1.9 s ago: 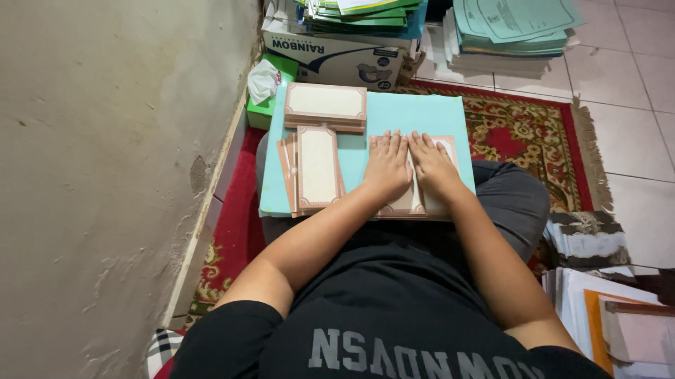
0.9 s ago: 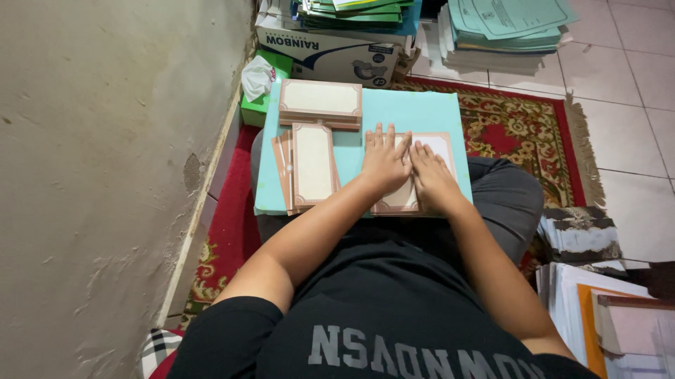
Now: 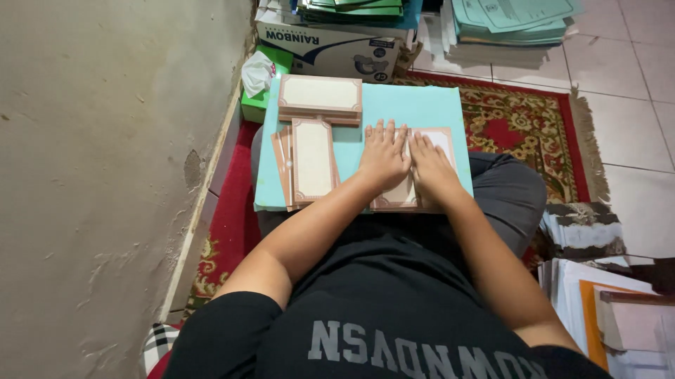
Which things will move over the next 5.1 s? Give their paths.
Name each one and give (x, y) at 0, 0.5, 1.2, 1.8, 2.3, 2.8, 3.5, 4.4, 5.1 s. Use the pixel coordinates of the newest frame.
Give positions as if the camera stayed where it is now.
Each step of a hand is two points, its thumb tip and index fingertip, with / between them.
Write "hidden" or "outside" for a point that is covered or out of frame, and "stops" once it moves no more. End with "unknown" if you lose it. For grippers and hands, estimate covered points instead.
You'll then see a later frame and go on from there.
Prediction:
cream card with brown border: (391, 171) (392, 171) (397, 167) (388, 168) (387, 166) (309, 158) (302, 160) stops
cream card with brown border: (439, 147) (439, 147) (439, 147) (439, 147) (439, 147) (439, 147) (413, 166) stops
left hand: (404, 157)/(404, 129) (404, 156)/(405, 128) (421, 193)/(421, 160) (385, 205)/(407, 185) (391, 196)/(411, 181) (354, 189)/(352, 163) (422, 189)/(415, 155) (421, 188)/(416, 159) (423, 177)/(415, 159)
right hand: (414, 166)/(410, 137) (418, 191)/(414, 161) (425, 168)/(415, 143) (425, 171)/(414, 143) (425, 169)/(414, 142) (423, 165)/(424, 145) (437, 166)/(450, 155) (456, 166)/(469, 157) (435, 169)/(430, 155)

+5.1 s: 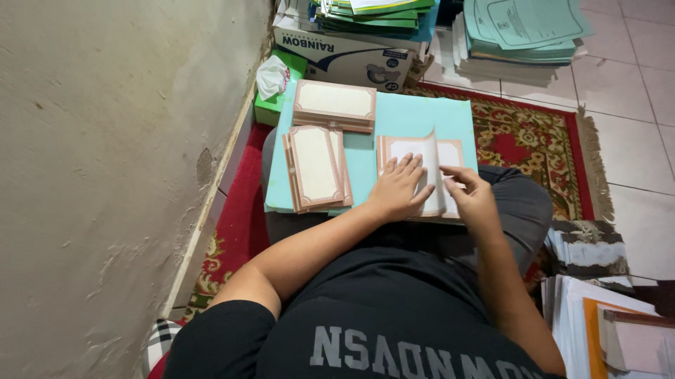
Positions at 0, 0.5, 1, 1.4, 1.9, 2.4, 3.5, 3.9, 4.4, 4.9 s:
cream card with brown border: (424, 176) (421, 176) (425, 175) (413, 170) (404, 177) (401, 179) (404, 179) (404, 180) (410, 178) (402, 176)
left hand: (433, 188)/(425, 171) (434, 182)/(424, 173) (427, 200)/(424, 174) (400, 173)/(409, 158) (422, 175)/(427, 156) (418, 175)/(421, 151) stops
right hand: (445, 181)/(441, 167) (440, 178)/(435, 173) (459, 172)/(444, 166) (415, 209)/(421, 180) (413, 211)/(411, 187) (428, 188)/(422, 159) (427, 179)/(416, 151) (427, 196)/(418, 168) (458, 262)/(411, 253) (420, 198)/(411, 173)

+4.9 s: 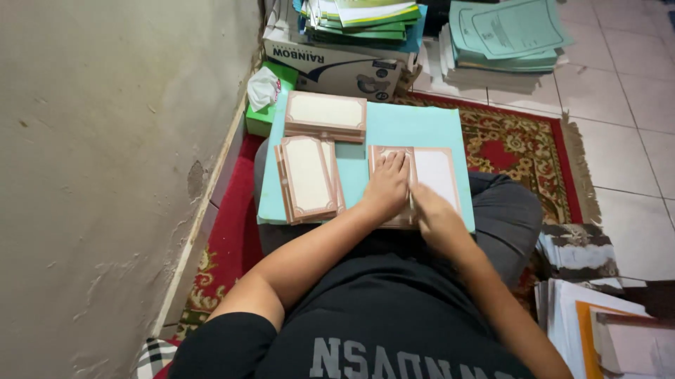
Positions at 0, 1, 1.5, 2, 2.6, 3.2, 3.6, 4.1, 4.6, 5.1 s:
left hand: (405, 182)/(407, 159) (413, 174)/(416, 153) stops
right hand: (413, 206)/(403, 182) (422, 217)/(418, 183) (416, 196)/(413, 170) (417, 184)/(413, 159) (422, 201)/(415, 174) (424, 222)/(416, 188) (418, 184)/(412, 156) (418, 193)/(412, 166) (421, 210)/(417, 180) (416, 176)/(413, 154)

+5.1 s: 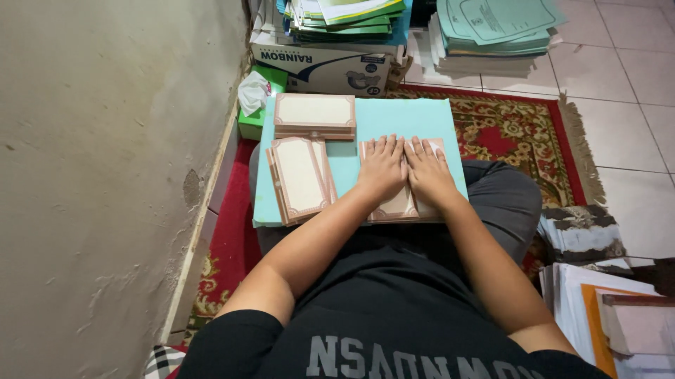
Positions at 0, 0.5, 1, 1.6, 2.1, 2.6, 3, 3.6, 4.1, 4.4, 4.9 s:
cream card with brown border: (387, 181) (387, 181) (386, 181) (387, 178) (388, 178) (385, 176) (365, 165) (313, 179) stops
cream card with brown border: (435, 147) (435, 147) (435, 147) (435, 147) (435, 147) (435, 147) (435, 147) (435, 147) (435, 147) (435, 147) (407, 179)
left hand: (404, 163)/(402, 141) (404, 164)/(402, 140) (404, 164)/(404, 142) (409, 200)/(406, 172) (409, 220)/(416, 199) (404, 229)/(412, 202) (377, 189)/(404, 171) (402, 269)/(404, 255) (437, 214)/(425, 216) (411, 188)/(414, 171) (414, 202)/(408, 169)
right hand: (409, 168)/(405, 146) (413, 194)/(409, 170) (414, 191)/(408, 166) (408, 163)/(401, 140) (414, 154)/(411, 133) (418, 153)/(413, 134) (417, 153)/(409, 140) (411, 159)/(408, 146) (411, 157)/(409, 144) (415, 158)/(411, 148) (447, 184)/(461, 170)

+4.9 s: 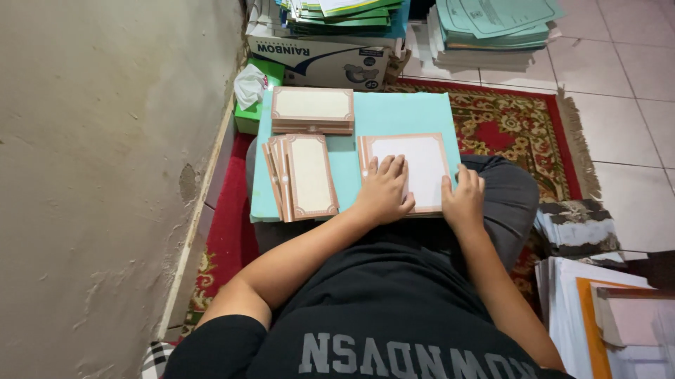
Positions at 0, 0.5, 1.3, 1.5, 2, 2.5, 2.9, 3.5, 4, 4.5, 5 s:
left hand: (412, 197)/(406, 164) (413, 196)/(409, 165) (414, 195)/(411, 169) (413, 197)/(409, 173) (410, 184)/(409, 175) (413, 190)/(411, 171) (419, 182)/(411, 174) (420, 184)/(411, 172) (420, 185)/(410, 172) (409, 187)/(411, 171) (408, 189)/(413, 171)
right hand: (445, 178)/(459, 165) (442, 177)/(452, 172) (456, 169)/(455, 160) (449, 181)/(453, 171) (432, 179)/(425, 170) (442, 177)/(441, 163) (421, 186)/(417, 174) (419, 187)/(420, 173) (421, 187)/(423, 171) (452, 178)/(451, 173) (451, 182)/(453, 167)

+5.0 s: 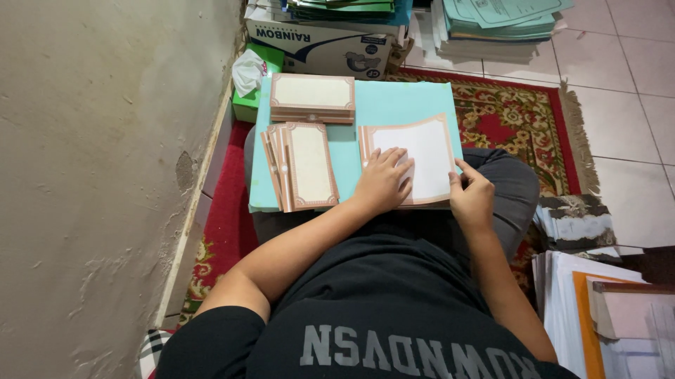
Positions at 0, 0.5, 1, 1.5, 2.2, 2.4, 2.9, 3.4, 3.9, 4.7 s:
cream card with brown border: (409, 164) (408, 163) (407, 163) (409, 162) (397, 164) (394, 162) (386, 168) stops
left hand: (410, 181)/(414, 162) (414, 187)/(413, 161) (412, 182)/(411, 160) (414, 203)/(411, 161) (387, 176)/(401, 146) (404, 169)/(422, 150) (406, 165)/(409, 136) (404, 154)/(400, 131) stops
right hand: (453, 175)/(456, 159) (454, 171)/(452, 160) (427, 180)/(426, 165) (479, 163)/(454, 152) (409, 190)/(406, 173) (386, 202)/(384, 173) (400, 217)/(393, 192) (414, 179)/(408, 150) (412, 177)/(407, 147) (414, 184)/(402, 156)

